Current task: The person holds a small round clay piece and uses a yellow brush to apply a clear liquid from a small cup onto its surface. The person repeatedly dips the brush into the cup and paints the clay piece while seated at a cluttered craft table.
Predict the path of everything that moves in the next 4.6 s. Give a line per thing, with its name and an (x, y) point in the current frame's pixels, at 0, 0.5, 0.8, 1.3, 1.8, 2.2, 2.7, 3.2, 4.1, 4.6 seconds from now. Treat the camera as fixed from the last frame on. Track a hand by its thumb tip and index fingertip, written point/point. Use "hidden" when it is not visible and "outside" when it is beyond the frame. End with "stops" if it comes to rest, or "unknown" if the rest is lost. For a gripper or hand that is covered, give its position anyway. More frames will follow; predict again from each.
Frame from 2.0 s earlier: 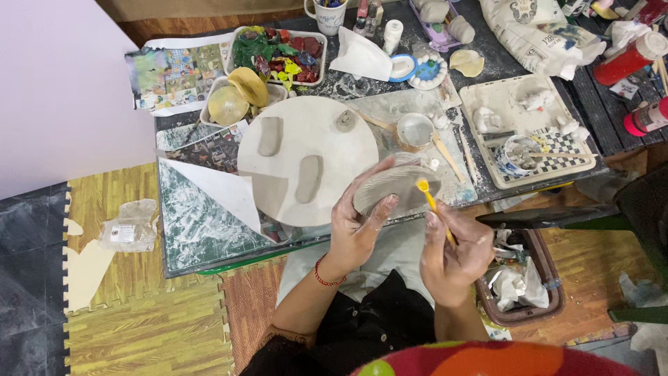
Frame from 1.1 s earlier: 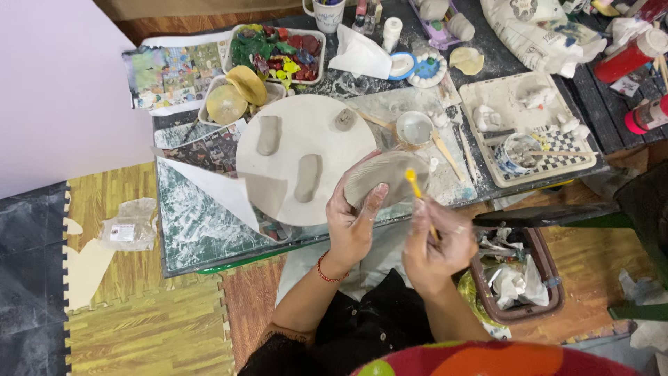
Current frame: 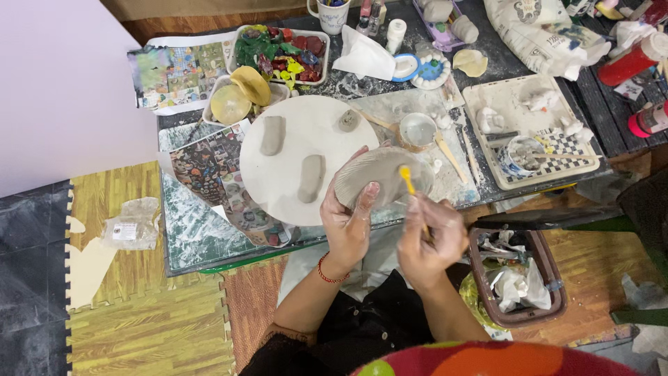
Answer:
round gray clay disc: (382, 178) (374, 177) (366, 174) (376, 167) (382, 167) (394, 179) (397, 180) (394, 184) (379, 180) (381, 184)
yellow brush tool: (416, 202) (427, 191) (438, 200) (465, 186) (492, 171) (440, 188) (448, 196) (440, 190) (440, 196) (433, 196)
left hand: (375, 187)/(365, 154) (374, 185)/(361, 154) (367, 185)/(349, 156) (377, 174)/(364, 149) (378, 169)/(356, 161) (392, 184)/(381, 154) (396, 184)/(386, 158) (394, 189)/(380, 167) (375, 188)/(362, 165) (382, 187)/(369, 156)
right hand: (416, 202)/(423, 204) (423, 193)/(431, 195) (440, 202)/(454, 196) (410, 183)/(414, 187) (483, 171)/(481, 163) (437, 187)/(448, 186) (446, 190)/(455, 192) (442, 191)/(449, 193) (442, 207)/(448, 211) (436, 201)/(443, 199)

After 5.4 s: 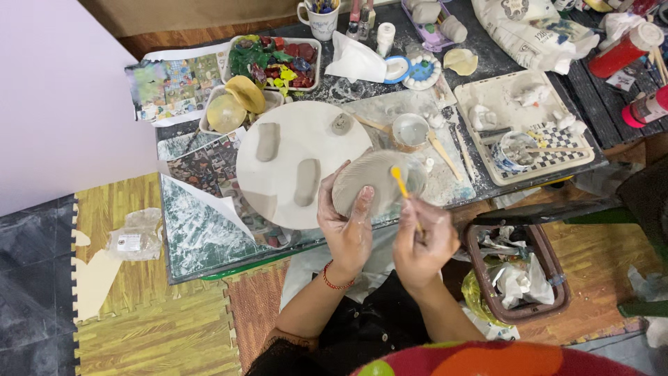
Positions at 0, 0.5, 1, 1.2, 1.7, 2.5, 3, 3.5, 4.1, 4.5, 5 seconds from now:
round gray clay disc: (373, 184) (367, 215) (386, 251) (378, 268) (366, 284) (372, 290) (376, 297) (377, 295) (371, 284) (367, 282) (364, 273)
yellow brush tool: (408, 201) (460, 237) (495, 267) (459, 281) (474, 265) (457, 268) (446, 273) (465, 268) (442, 282) (455, 287) (434, 264)
left hand: (369, 188)/(349, 162) (360, 227)/(358, 184) (376, 260)/(373, 233) (374, 270)/(370, 248) (364, 289)/(361, 268) (368, 294)/(367, 271) (376, 300)/(372, 276) (376, 300)/(371, 271) (368, 287)/(362, 272) (363, 287)/(358, 269) (361, 277)/(356, 257)
right hand: (409, 209)/(416, 206) (462, 240)/(471, 240) (507, 271)/(493, 266) (468, 279)/(463, 273) (480, 264)/(467, 264) (467, 255)/(455, 261) (458, 256)/(446, 261) (464, 257)/(468, 254) (444, 280)/(442, 271) (454, 283)/(451, 274) (440, 261)/(448, 257)

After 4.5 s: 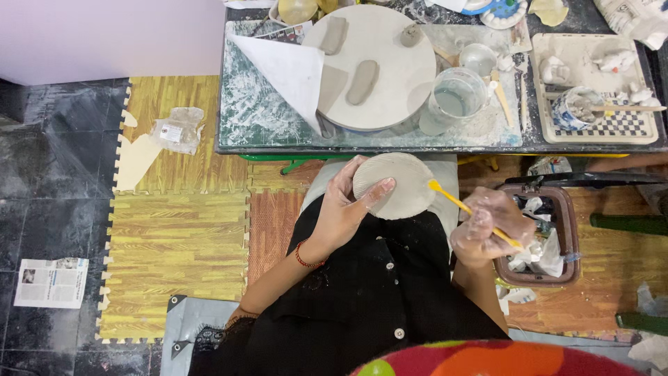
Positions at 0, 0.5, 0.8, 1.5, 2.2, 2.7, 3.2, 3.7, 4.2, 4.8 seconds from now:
round gray clay disc: (395, 186) (393, 179) (392, 182) (393, 193) (400, 203) (401, 200) (404, 206) (403, 206) (403, 207) (403, 201)
yellow brush tool: (476, 215) (463, 185) (460, 187) (490, 174) (472, 178) (432, 188) (472, 189) (478, 178) (439, 192) (459, 194)
left hand: (391, 185)/(388, 175) (391, 178)/(388, 166) (390, 181)/(388, 168) (395, 192)/(393, 179) (405, 207)/(402, 193) (406, 204)/(388, 180) (413, 212)/(405, 193) (412, 213)/(408, 194) (413, 212)/(408, 195) (414, 209)/(405, 183)
right hand: (476, 211)/(476, 203) (471, 180)/(479, 183) (468, 179)/(478, 179) (504, 162)/(499, 170) (470, 170)/(473, 173) (438, 176)/(446, 182) (461, 180)/(469, 184) (474, 169)/(479, 179) (442, 183)/(451, 186) (450, 186)/(461, 188)

